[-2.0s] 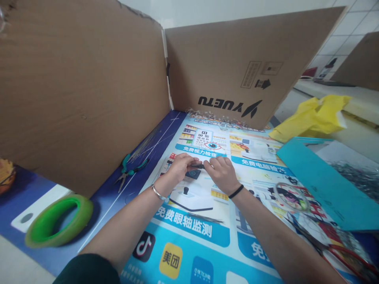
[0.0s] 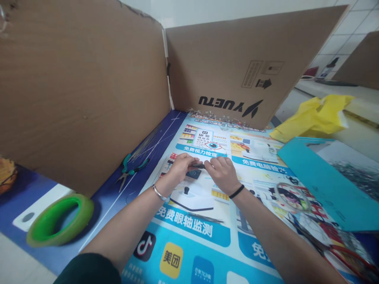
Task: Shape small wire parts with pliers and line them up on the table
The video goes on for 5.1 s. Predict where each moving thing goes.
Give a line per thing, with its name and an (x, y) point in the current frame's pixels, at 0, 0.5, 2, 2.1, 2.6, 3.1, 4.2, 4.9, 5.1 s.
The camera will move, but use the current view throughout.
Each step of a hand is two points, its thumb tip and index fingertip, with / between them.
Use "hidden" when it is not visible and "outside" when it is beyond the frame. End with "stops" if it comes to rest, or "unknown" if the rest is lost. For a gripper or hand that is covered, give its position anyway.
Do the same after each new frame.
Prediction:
small dark metal snips: (200, 166) (200, 166) (200, 165) (205, 161) (208, 160) (207, 158) (209, 156) (204, 163) (205, 163)
left hand: (197, 159)/(192, 160) (198, 159)/(192, 160) (194, 154)/(192, 158) (194, 153)/(191, 156) (200, 160)/(199, 162) (202, 160)/(200, 163) (201, 159)/(200, 162) (202, 162)/(202, 164) (202, 162)/(203, 165)

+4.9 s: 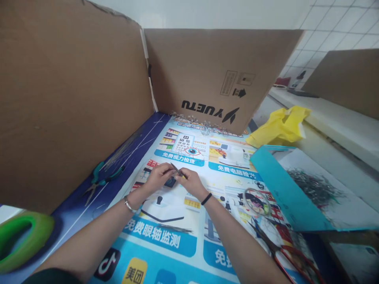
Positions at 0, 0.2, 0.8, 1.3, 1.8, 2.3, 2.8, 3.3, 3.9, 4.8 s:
small dark metal snips: (178, 171) (179, 171) (188, 161) (190, 161) (187, 162) stops
left hand: (175, 171)/(176, 172) (175, 171)/(176, 173) (148, 153)/(152, 155) (141, 149)/(143, 150) (150, 161)/(152, 163) (209, 247)/(211, 243) (204, 231)/(205, 230) stops
right hand: (176, 176)/(179, 179) (176, 176)/(178, 178) (181, 169)/(184, 170) (183, 169)/(185, 168) (182, 169)/(183, 170) stops

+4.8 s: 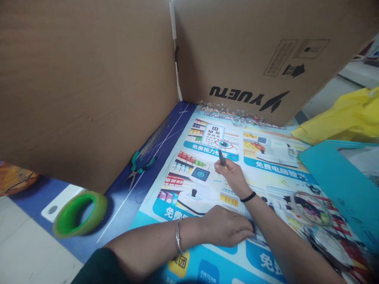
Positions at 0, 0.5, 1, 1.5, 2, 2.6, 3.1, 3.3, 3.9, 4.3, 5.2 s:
small dark metal snips: (222, 159) (223, 158) (225, 158) (224, 159) (220, 161) (216, 163) (215, 165) (215, 165) (223, 160) (222, 161) (217, 168)
left hand: (250, 235)/(249, 233) (215, 170)/(214, 164) (213, 169)/(212, 172) (212, 168)/(210, 171) (212, 166)/(212, 168) (209, 166)/(208, 170) (209, 166)/(207, 170) (209, 166)/(207, 170) (212, 168)/(212, 172) (213, 168)/(210, 173) (206, 165)/(202, 171)
right hand: (216, 165)/(216, 166) (217, 165)/(218, 166) (219, 164)/(219, 166) (218, 166)/(218, 168) (215, 167)/(215, 168) (213, 170)/(213, 171) (211, 170)/(214, 173) (211, 171)/(214, 173) (218, 165)/(218, 167) (216, 166)/(217, 168) (213, 173)/(213, 172)

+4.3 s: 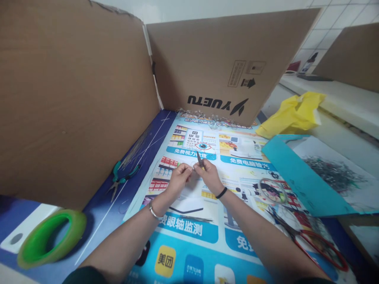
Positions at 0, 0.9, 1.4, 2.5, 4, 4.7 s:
small dark metal snips: (200, 161) (196, 168) (196, 167) (221, 150) (216, 149) (217, 149)
left hand: (192, 168)/(190, 173) (185, 166)/(182, 172) (190, 166)/(187, 169) (187, 144)/(186, 143) stops
right hand: (195, 166)/(197, 168) (193, 173)/(194, 172) (195, 171)/(197, 174) (217, 151)/(217, 156) (212, 150)/(214, 156) (213, 151)/(214, 156)

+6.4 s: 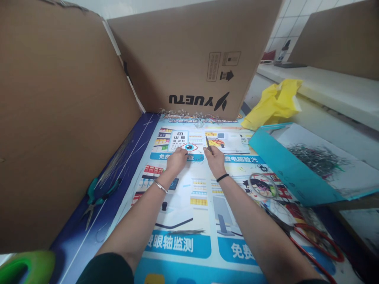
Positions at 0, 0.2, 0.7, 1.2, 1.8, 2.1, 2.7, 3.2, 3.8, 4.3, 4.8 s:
small dark metal snips: (209, 147) (209, 147) (205, 147) (198, 151) (199, 149) (198, 150) (198, 150) (199, 148) (197, 150) stops
short thin wire piece: hidden hidden (190, 152) (186, 159) (183, 157) (181, 156) (182, 157) (181, 156) (182, 156) (182, 157) (180, 152)
left hand: (187, 156)/(188, 154) (186, 154)/(188, 155) (187, 151)/(184, 151) (183, 157)/(180, 159) (182, 156)/(178, 153) (181, 156)/(177, 153) (180, 156)/(178, 153) (181, 156)/(178, 153) (181, 156)/(178, 153) (181, 157)/(179, 153) (181, 154)/(173, 150)
right hand: (205, 148)/(208, 154) (205, 148)/(208, 155) (202, 149)/(204, 155) (195, 154)/(198, 160) (195, 153)/(198, 159) (196, 154)/(198, 158) (199, 153)/(201, 155) (201, 152)/(202, 154) (200, 153)/(201, 154) (199, 153)/(200, 155) (196, 155)/(198, 158)

